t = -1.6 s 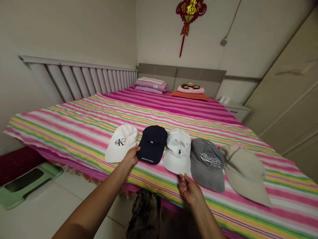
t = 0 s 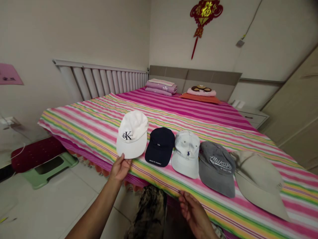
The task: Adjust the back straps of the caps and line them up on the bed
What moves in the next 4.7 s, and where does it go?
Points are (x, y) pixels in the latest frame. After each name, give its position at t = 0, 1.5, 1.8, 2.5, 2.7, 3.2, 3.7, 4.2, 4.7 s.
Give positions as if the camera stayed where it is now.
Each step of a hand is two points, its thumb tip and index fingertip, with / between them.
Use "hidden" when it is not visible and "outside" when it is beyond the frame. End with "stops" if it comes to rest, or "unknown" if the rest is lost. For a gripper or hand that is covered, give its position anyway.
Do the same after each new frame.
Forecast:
white CK cap: (132, 135) (212, 223) (213, 232) outside outside outside outside outside outside
right hand: (181, 192)/(181, 191) (263, 237)/(250, 230) unknown

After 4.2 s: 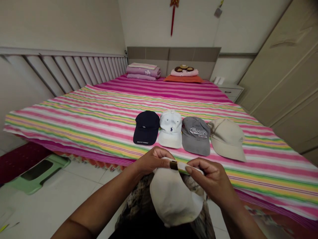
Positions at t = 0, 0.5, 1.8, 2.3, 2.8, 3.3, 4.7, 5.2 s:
left hand: (173, 163)/(174, 165) (175, 165)/(176, 166) (179, 166)/(177, 168) (180, 167)/(180, 165) (177, 173)/(177, 163) (177, 170)/(175, 161) (172, 165)/(173, 160) (174, 171)/(174, 164)
right hand: (186, 166)/(186, 171) (186, 168)/(187, 176) (185, 169)/(188, 177) (185, 169)/(186, 176) (185, 165)/(187, 171) (185, 164)/(188, 169) (179, 165)/(179, 169) (179, 170)/(182, 176)

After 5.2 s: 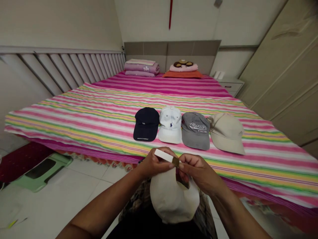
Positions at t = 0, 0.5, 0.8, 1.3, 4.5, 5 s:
white CK cap: (174, 193) (173, 195) (173, 195) (170, 199) hidden (177, 170)
left hand: (173, 165)/(174, 158) (171, 163)/(172, 157) (173, 165)/(173, 159) (169, 157)/(173, 163) unknown
right hand: (178, 164)/(182, 169) (178, 165)/(184, 161) (178, 162)/(185, 159) (175, 164)/(183, 161) unknown

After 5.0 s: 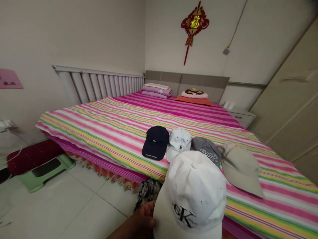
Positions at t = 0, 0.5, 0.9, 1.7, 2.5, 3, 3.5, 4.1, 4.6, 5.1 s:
white CK cap: (191, 196) (155, 167) (129, 139) (133, 136) (132, 136) (132, 136) (132, 136) (132, 136) (152, 159) (166, 208)
left hand: (156, 226)/(168, 205) (134, 182)/(139, 173) (120, 154)/(120, 147) (123, 145)/(124, 141) (151, 207)/(155, 209) (139, 187)/(144, 183) (141, 176)/(142, 161) (127, 147)/(126, 146) (141, 190)/(141, 176) (140, 197)/(148, 184)

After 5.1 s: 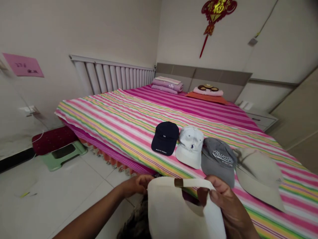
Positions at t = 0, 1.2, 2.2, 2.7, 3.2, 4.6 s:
navy baseball cap: (165, 138) (165, 138) (165, 138) (170, 127) (180, 145) (163, 193)
white CK cap: (181, 209) (191, 230) (151, 180) (142, 131) (150, 132) (154, 134)
left hand: (151, 192)/(158, 180) (185, 189)/(187, 189) (140, 176)/(146, 167) (134, 121)/(139, 123) (156, 123)/(160, 127) (164, 153)/(162, 157)
right hand: (207, 189)/(202, 188) (191, 181)/(196, 191) (172, 148)/(168, 154) (176, 140)/(180, 143) (191, 174)/(188, 169) (197, 173)/(185, 172)

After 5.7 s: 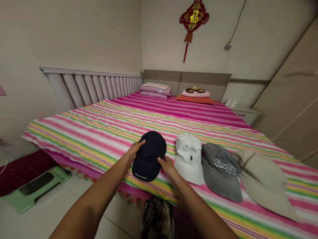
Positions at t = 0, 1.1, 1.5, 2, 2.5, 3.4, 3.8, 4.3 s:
navy baseball cap: (149, 156) (180, 172) (180, 172) (180, 172) (180, 172) (180, 172) (180, 172) hidden
pale blue polo cap: (189, 158) (203, 190) outside outside outside (157, 159) (157, 160) (160, 154)
gray Always cap: (221, 171) (221, 171) (221, 171) (221, 171) (221, 171) (221, 171) (221, 171) (224, 177)
left hand: (148, 141)/(148, 143) (180, 154)/(185, 154) outside/(244, 232) outside (185, 187)/(176, 190) (160, 143)/(159, 135) (165, 141)/(164, 138) (189, 157)/(192, 167)

